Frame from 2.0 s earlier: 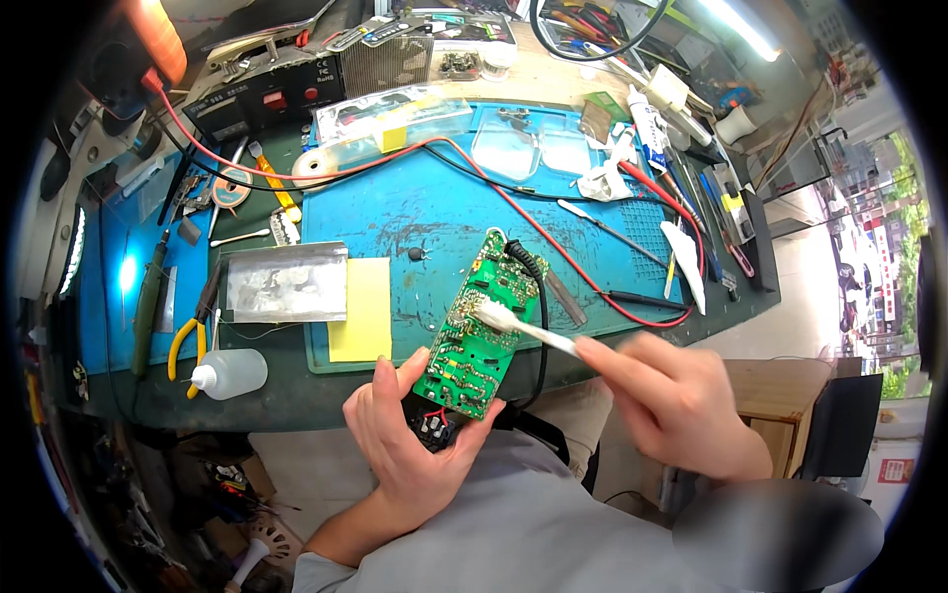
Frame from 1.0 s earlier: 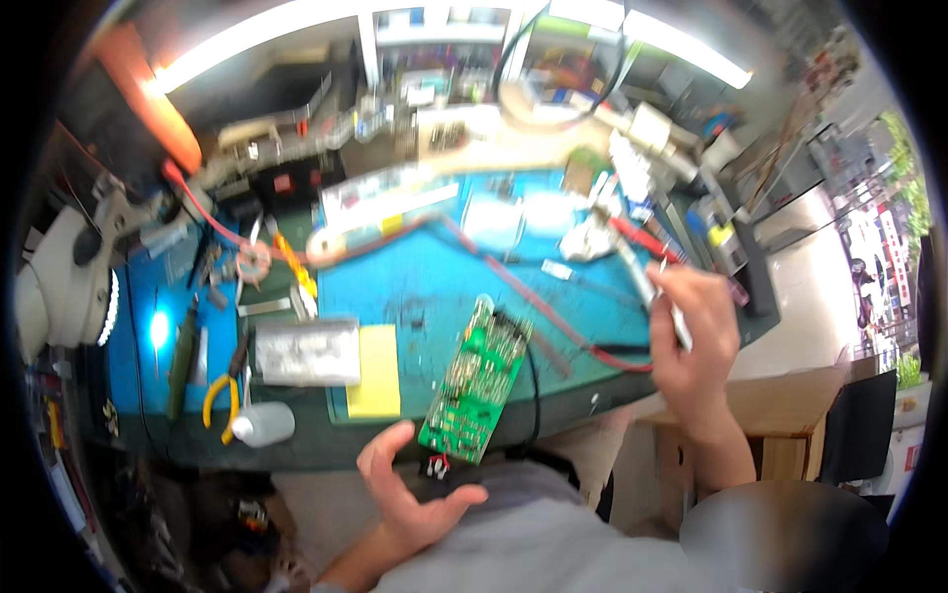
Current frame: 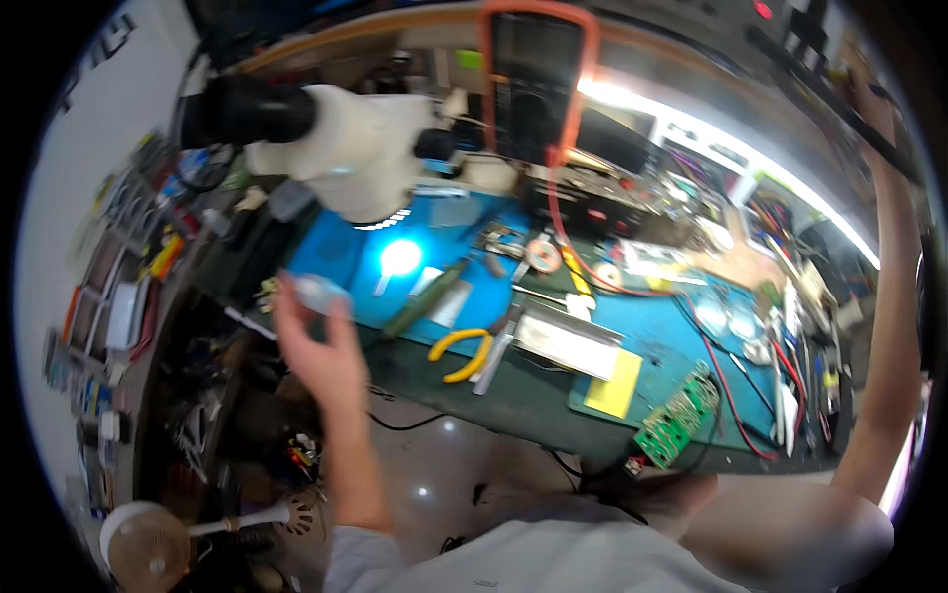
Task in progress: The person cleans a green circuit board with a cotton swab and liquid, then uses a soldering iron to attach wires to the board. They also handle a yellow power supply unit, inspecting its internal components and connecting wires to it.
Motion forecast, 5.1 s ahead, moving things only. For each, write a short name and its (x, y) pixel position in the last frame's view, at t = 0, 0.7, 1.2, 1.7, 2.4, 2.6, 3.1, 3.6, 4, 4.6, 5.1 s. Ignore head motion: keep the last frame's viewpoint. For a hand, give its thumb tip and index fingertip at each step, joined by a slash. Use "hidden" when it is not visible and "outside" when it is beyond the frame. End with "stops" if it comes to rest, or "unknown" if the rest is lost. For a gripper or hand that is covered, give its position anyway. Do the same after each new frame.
green circuit board (power supply): (678, 418) (678, 418) (678, 418) (678, 418) (667, 422) (669, 429) (709, 441) (710, 438) (727, 439) (723, 440) (710, 436)
small translucent plastic bottle: (318, 295) (319, 264) stops
small black electronic component: (651, 357) (651, 357) (651, 357) (659, 362) (645, 367) (638, 376) (682, 439) (693, 461) (719, 460) hidden hidden
left hand: (335, 297)/(284, 275) (264, 340)/(270, 327) (575, 424)/(584, 408) (655, 361)/(657, 354) (639, 369)/(644, 364) (630, 380)/(641, 371) (661, 445)/(683, 433) (673, 465)/(685, 456) (699, 464)/(711, 454) (679, 490)/(693, 483) (670, 479)/(684, 473)

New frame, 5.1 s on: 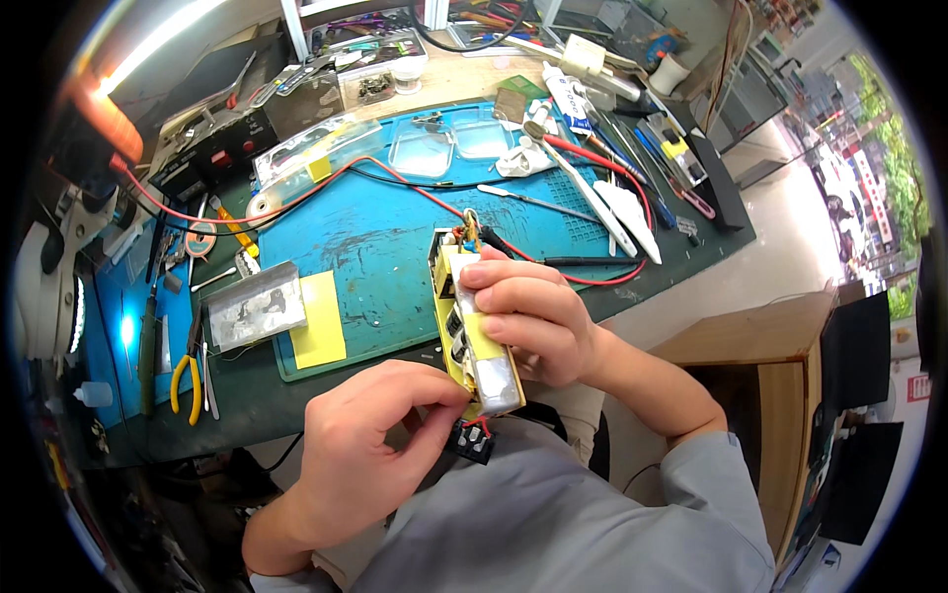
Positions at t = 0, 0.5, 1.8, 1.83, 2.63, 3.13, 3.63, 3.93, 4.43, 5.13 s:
green circuit board (power supply): (471, 322) (463, 327) (434, 324) (422, 328) (382, 337) (425, 341) (503, 328) (526, 329) (511, 324) (508, 318)
left hand: (449, 408)/(456, 395) (452, 412)/(445, 383) (415, 390)/(394, 333) (402, 390)/(382, 333) (365, 382)/(334, 321) (412, 418)/(381, 334) (491, 447)/(453, 403) (504, 446)/(474, 413) (493, 431)/(453, 396) (492, 427)/(446, 398)
right hand: (469, 343)/(484, 317) (463, 344)/(477, 314) (464, 338)/(423, 295) (454, 338)/(409, 296) (417, 342)/(370, 304) (451, 345)/(398, 319) (476, 359)/(518, 355) (487, 380)/(532, 337) (467, 356)/(526, 342) (471, 353)/(523, 337)

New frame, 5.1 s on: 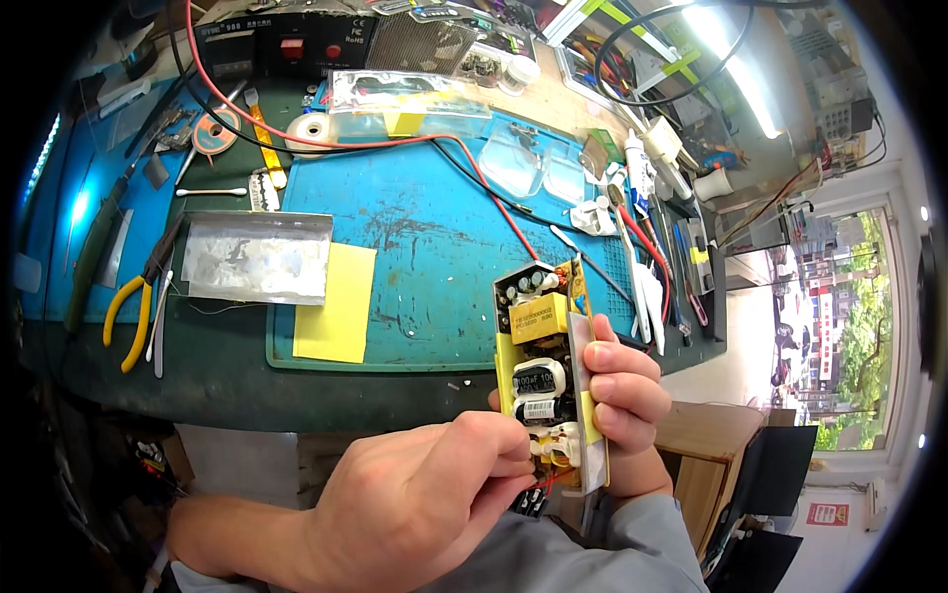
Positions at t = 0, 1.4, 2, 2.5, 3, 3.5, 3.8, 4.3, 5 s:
green circuit board (power supply): (548, 371) (545, 358) (547, 363) (541, 361) (534, 355) (419, 346) (409, 332) (383, 326) (432, 321)
left hand: (521, 480)/(505, 450) (508, 458)/(525, 402) (508, 470)/(528, 412) (494, 465)/(536, 421) (485, 456)/(498, 405) (357, 395)/(332, 335) (335, 374)/(309, 310) (328, 367)/(321, 318) (350, 363)/(347, 319)
right hand: (506, 397)/(592, 406) (539, 390)/(584, 388) (541, 396)/(586, 398) (507, 377)/(588, 391) (526, 371)/(554, 375) (452, 359)/(441, 307) (447, 345)/(439, 293) (431, 333)/(419, 293) (473, 356)/(489, 223)

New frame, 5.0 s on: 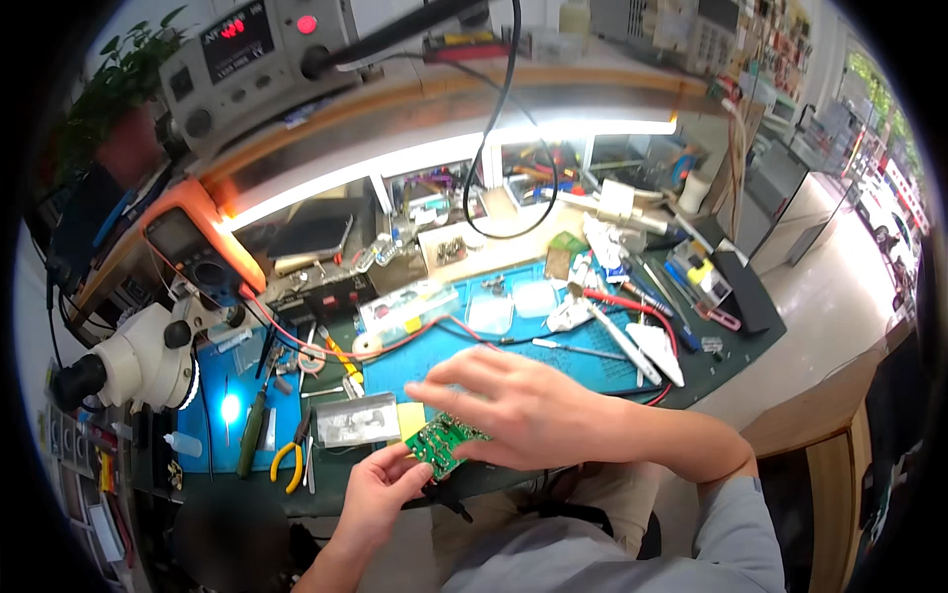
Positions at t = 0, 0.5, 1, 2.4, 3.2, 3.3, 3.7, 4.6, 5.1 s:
green circuit board (power supply): (453, 430) (474, 420) (476, 425) (487, 422) (489, 421) (489, 422) (484, 422) stops
yellow and blue soldering iron: hidden hidden (663, 305) (562, 483) (553, 492) (556, 490) (514, 413) (489, 400) (486, 401)
left hand: (426, 467)/(424, 444) (435, 464)/(431, 437) (431, 469)/(431, 446) (446, 470)/(447, 452) (448, 472)/(447, 454) (448, 472)/(447, 453) (451, 464)/(453, 445) stops
right hand: (456, 440)/(416, 383) (432, 53)/(437, 53) (580, 367)/(578, 313) (608, 518)/(565, 480) (578, 533)/(554, 488) (574, 527)/(560, 484) (511, 452)/(493, 435) (495, 460)/(479, 428) (494, 460)/(481, 431)

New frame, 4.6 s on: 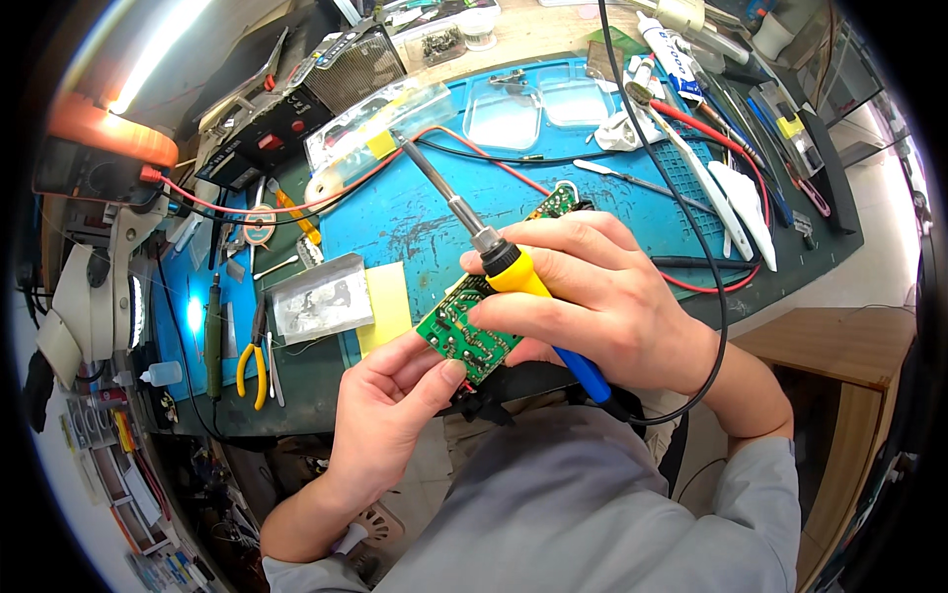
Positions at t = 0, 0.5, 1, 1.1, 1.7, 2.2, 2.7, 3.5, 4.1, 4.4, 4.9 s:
green circuit board (power supply): (493, 299) (491, 299) (497, 291) (510, 289) (511, 287) (514, 287) (594, 324) (652, 347) (650, 351) stops
yellow and blue soldering iron: (505, 262) (501, 262) (556, 296) (618, 368) (612, 436) (619, 405) (659, 374) (702, 413) (696, 430) stops
left hand: (459, 361)/(457, 319) (457, 362)/(457, 323) (460, 369)/(458, 323) (458, 372)/(457, 327) (457, 364)/(453, 325) (456, 375)/(451, 323) (525, 408)/(523, 362) (528, 407)/(549, 356) (535, 424)/(565, 370) (537, 426)/(562, 379) (538, 424)/(558, 383)
right hand: (513, 363)/(488, 313) (512, 363)/(491, 317) (551, 439)/(524, 338) (617, 492)/(572, 383) (639, 490)/(609, 423) (582, 445)/(594, 425) (564, 392)/(580, 390) (615, 390)/(622, 435) (616, 440)/(628, 452) (585, 421)/(633, 458) (593, 419)/(624, 457)

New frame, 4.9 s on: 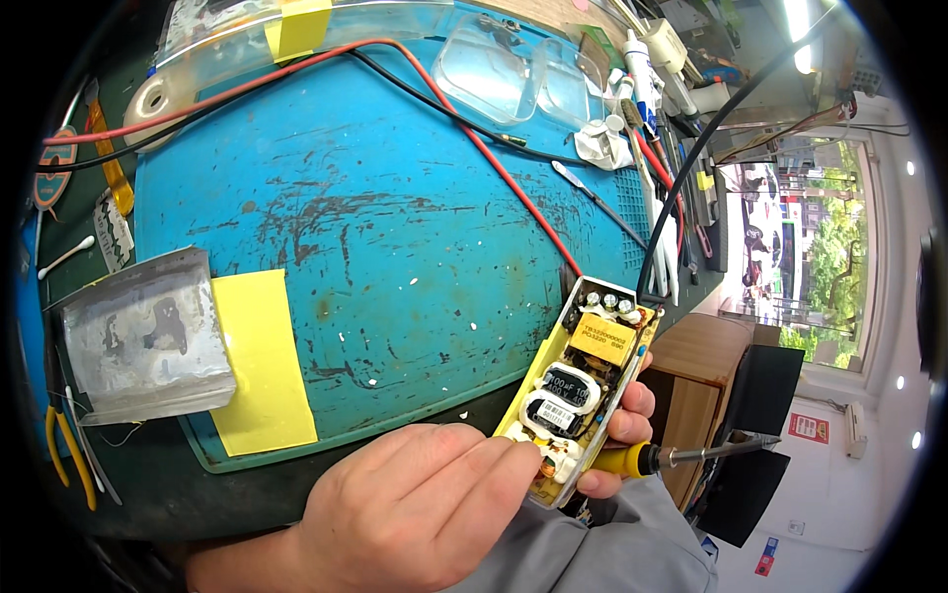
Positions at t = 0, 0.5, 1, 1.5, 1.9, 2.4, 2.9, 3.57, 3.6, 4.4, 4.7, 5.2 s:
green circuit board (power supply): (578, 385) (574, 387) (571, 389) (571, 386) (568, 388) (530, 369) (484, 347) (474, 314) (470, 311) (470, 299) stops
small black electronic component: hidden hidden hidden hidden hidden hidden (316, 302) (290, 278) stops
yellow and blue soldering iron: (641, 460) (637, 462) (634, 463) (634, 461) (633, 460) (592, 420) (548, 325) (616, 450) (602, 452) (592, 468) (585, 468) (581, 469)
left hand: (491, 485)/(529, 444) (484, 484)/(519, 446) (482, 484)/(522, 448) (483, 479)/(522, 445) (486, 472)/(521, 444) (457, 435)/(486, 398) (293, 328)/(302, 310) (408, 446)/(327, 340) (402, 438)/(324, 341) (414, 414)/(330, 344) stops
right hand: (516, 454)/(578, 494) (534, 480)/(579, 499) (536, 488)/(578, 499) (538, 491)/(575, 497) (535, 487)/(576, 495) (519, 419)/(522, 456) (500, 412)/(511, 395) (593, 499)/(612, 413) (580, 499)/(599, 422) (624, 489)/(594, 451) (618, 493)/(588, 453) (610, 490)/(580, 456)

